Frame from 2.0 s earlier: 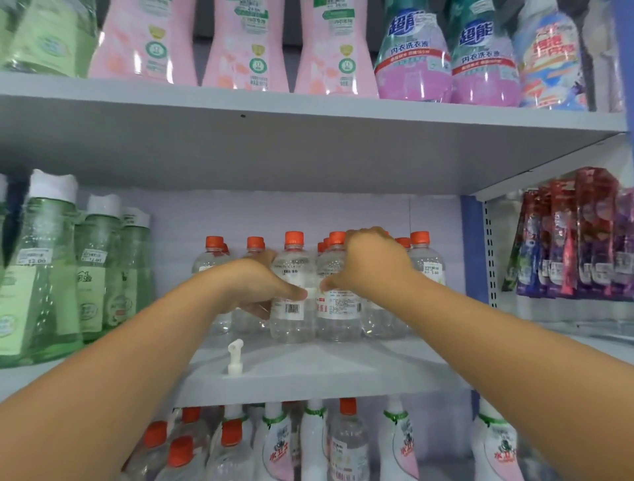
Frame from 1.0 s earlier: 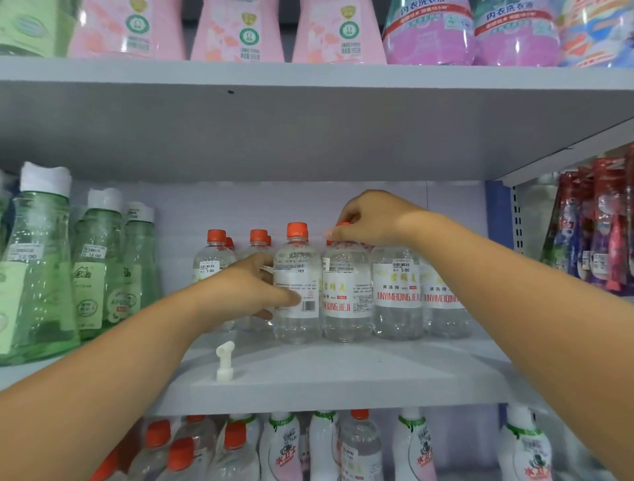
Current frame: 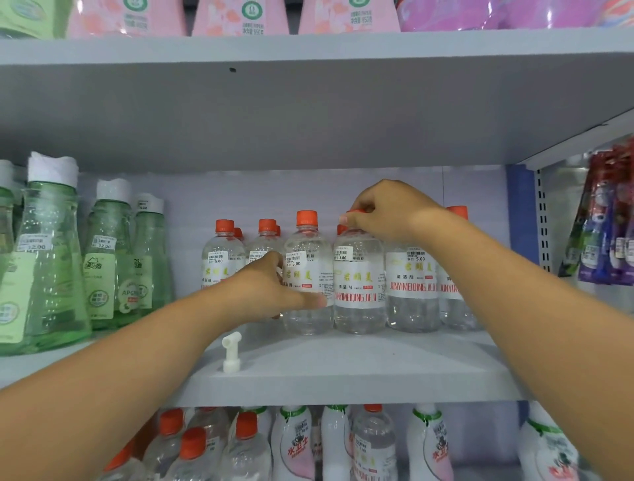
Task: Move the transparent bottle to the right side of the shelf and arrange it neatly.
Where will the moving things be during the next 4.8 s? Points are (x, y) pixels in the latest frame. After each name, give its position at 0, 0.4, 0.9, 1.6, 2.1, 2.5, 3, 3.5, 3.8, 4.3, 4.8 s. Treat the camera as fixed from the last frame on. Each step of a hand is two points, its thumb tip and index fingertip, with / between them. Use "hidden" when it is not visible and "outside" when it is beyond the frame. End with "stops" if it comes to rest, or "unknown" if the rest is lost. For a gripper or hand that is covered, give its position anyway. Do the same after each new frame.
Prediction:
clear bottle with orange cap: (307, 276) (307, 275) (308, 275) (307, 276) (308, 274) (307, 274) (307, 273) (306, 274) (303, 261) stops
clear bottle with orange cap: (461, 278) (461, 278) (461, 278) (461, 278) (461, 278) (472, 271) (468, 270) (463, 271) (461, 264) stops
clear bottle with orange cap: (121, 466) (121, 466) (121, 466) (121, 466) (121, 466) (121, 466) (121, 466) (121, 466) (121, 466) (121, 466) outside
clear bottle with orange cap: (192, 461) (192, 461) (192, 461) (192, 461) (192, 461) (192, 461) (192, 461) (192, 461) (192, 461) (192, 461) outside
left hand: (328, 300)/(300, 273) (320, 300)/(298, 268) (322, 301)/(298, 268) (321, 301)/(299, 267) (321, 295)/(298, 268) (324, 299)/(298, 268) (325, 297)/(298, 269) (326, 293)/(294, 268) (289, 274)/(266, 270) outside outside/(93, 455)
right hand: (340, 215)/(352, 225) (341, 217)/(350, 223) (342, 216)/(348, 225) (338, 217)/(355, 219) (477, 215)/(479, 214) (455, 263)/(458, 240) (457, 265)/(463, 241) (451, 286)/(463, 245) (462, 252)/(497, 209) outside/(226, 479) (177, 460)/(185, 463)

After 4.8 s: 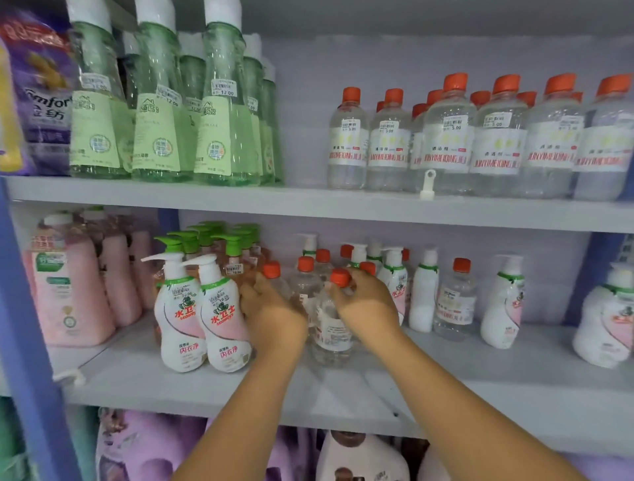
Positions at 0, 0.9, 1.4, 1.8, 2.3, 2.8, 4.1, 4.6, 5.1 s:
clear bottle with orange cap: (274, 298) (334, 345) (471, 212) (411, 80) (351, 125) (349, 133) (353, 135) stops
clear bottle with orange cap: (334, 319) (395, 346) (573, 244) (542, 72) (417, 129) (398, 137) stops
left hand: (297, 301)/(255, 278) (356, 368)/(329, 328) (488, 289)/(441, 207) (448, 102)/(392, 78) (372, 142)/(348, 129) (365, 153)/(343, 141) (360, 157)/(337, 132) (365, 160)/(331, 135) (353, 160)/(338, 142)
right hand: (329, 282)/(333, 286) (383, 360)/(395, 329) outside/(562, 217) (530, 63)/(529, 66) (397, 123)/(427, 78) (378, 138)/(412, 64) (396, 88)/(396, 98) (393, 81)/(399, 96) (388, 85)/(402, 103)

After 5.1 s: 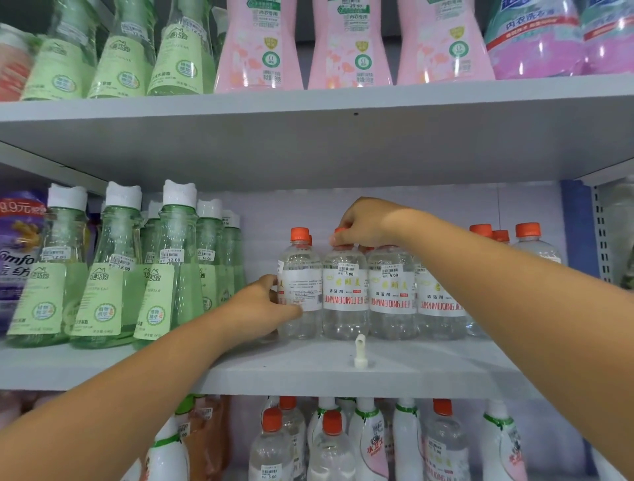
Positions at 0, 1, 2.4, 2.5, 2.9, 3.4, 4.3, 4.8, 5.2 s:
clear bottle with orange cap: (440, 293) (440, 293) (440, 293) (444, 285) (444, 285) (438, 272) stops
clear bottle with orange cap: (271, 451) (271, 451) (271, 451) (271, 451) (271, 451) (271, 451) outside outside (564, 280)
clear bottle with orange cap: (331, 452) (331, 452) (331, 452) (331, 452) (331, 452) (331, 452) outside outside outside
left hand: (302, 307)/(290, 286) (310, 314)/(285, 287) (309, 305)/(289, 280) (310, 305)/(288, 280) (311, 306)/(288, 279) (265, 386)/(230, 319) outside outside outside
right hand: (328, 239)/(345, 251) (329, 237)/(341, 246) (397, 220)/(399, 216) (415, 233)/(424, 237) (418, 236)/(420, 239) (485, 418)/(457, 339) outside/(377, 480) outside outside

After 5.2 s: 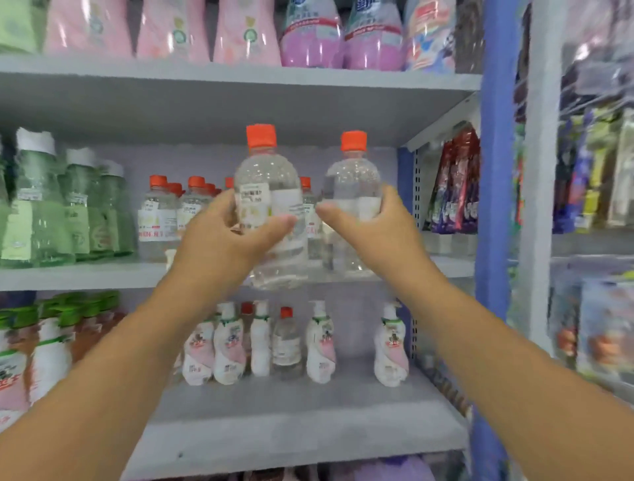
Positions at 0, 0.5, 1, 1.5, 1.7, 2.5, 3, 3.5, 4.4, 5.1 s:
clear bottle with orange cap: (269, 208) (301, 217) (301, 221) (302, 220) (302, 220) (303, 218) stops
clear bottle with orange cap: (353, 203) (343, 218) (340, 221) stops
clear bottle with orange cap: (164, 334) (164, 334) (164, 334) (164, 334) (164, 334) (164, 334) (164, 334) (166, 344) (113, 354) (192, 210)
clear bottle with orange cap: (286, 343) (286, 343) (286, 343) (286, 343) (286, 343) (286, 343) (286, 343) (284, 340) (238, 347) (243, 217)
left hand: (294, 221)/(275, 206) (324, 218)/(307, 219) (320, 227)/(291, 220) (318, 235)/(295, 220) (317, 238)/(294, 222) (312, 239)/(282, 212) (186, 359)/(178, 354) (178, 354)/(164, 340) (125, 368)/(110, 330) (209, 202)/(185, 193)
right hand: (320, 205)/(351, 191) (324, 212)/(356, 211) (332, 237)/(349, 214) (328, 239)/(343, 223) (326, 242)/(343, 228) (329, 240)/(343, 232) (285, 353)/(292, 337) (267, 359)/(272, 352) (208, 369)/(235, 342) (215, 223)/(253, 202)

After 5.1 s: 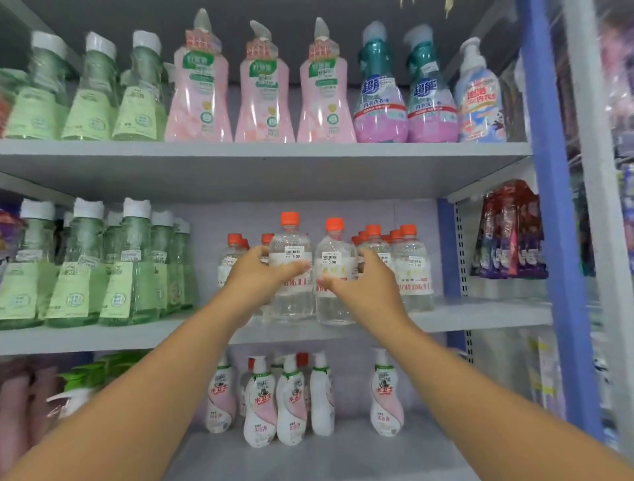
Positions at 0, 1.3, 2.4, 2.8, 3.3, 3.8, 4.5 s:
clear bottle with orange cap: (374, 253) (374, 253) (377, 273) stops
clear bottle with orange cap: (290, 267) (300, 273) stops
left hand: (311, 260)/(283, 251) (309, 288)/(296, 279) (312, 289)/(298, 277) (312, 288)/(298, 272) (312, 290)/(299, 277) (313, 289)/(294, 277) (304, 282)/(274, 266)
right hand: (315, 279)/(343, 257) (332, 236)/(344, 242) (361, 234)/(362, 238) (404, 226)/(417, 220) (413, 250)/(410, 252) (414, 250)/(412, 251) (409, 279)/(428, 263)

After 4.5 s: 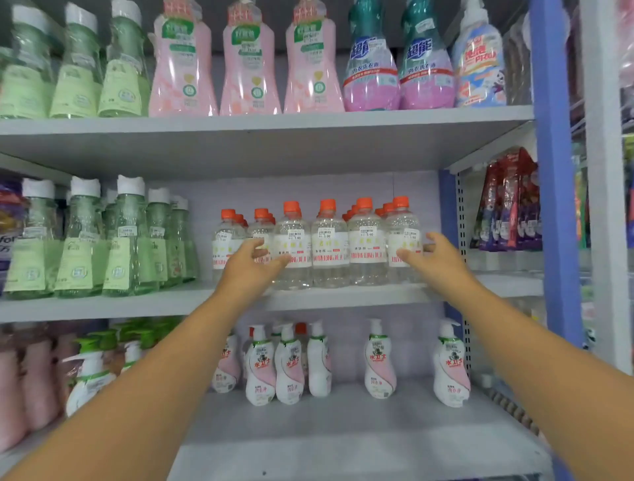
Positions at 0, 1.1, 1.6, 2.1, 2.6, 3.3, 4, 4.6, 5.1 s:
clear bottle with orange cap: hidden hidden (256, 354) (256, 354) (253, 359) (247, 375) (209, 402) (175, 225) (196, 249)
clear bottle with orange cap: hidden (283, 337) (283, 337) (283, 337) (283, 337) (283, 360) (277, 403) (223, 203) (224, 241)
white and pink pump bottle: (260, 367) (253, 363) (206, 364) stops
white and pink pump bottle: (319, 360) (314, 355) (334, 345) stops
white and pink pump bottle: (288, 365) (288, 365) (288, 365) (304, 362) (334, 354) stops
left hand: (291, 253)/(264, 238) (257, 372)/(249, 357) (216, 369)/(202, 362) (263, 343)/(247, 328) (263, 363)/(254, 341) (257, 384)/(253, 356) (229, 432)/(218, 371) (200, 226)/(186, 210) (214, 247)/(202, 239)
right hand: (398, 250)/(419, 234) (306, 365)/(321, 352) (316, 361)/(340, 353) (289, 369)/(303, 365) (318, 355)/(336, 343) (289, 368)/(305, 344) (281, 413)/(297, 373) (208, 192)/(249, 169) (216, 236)/(253, 217)

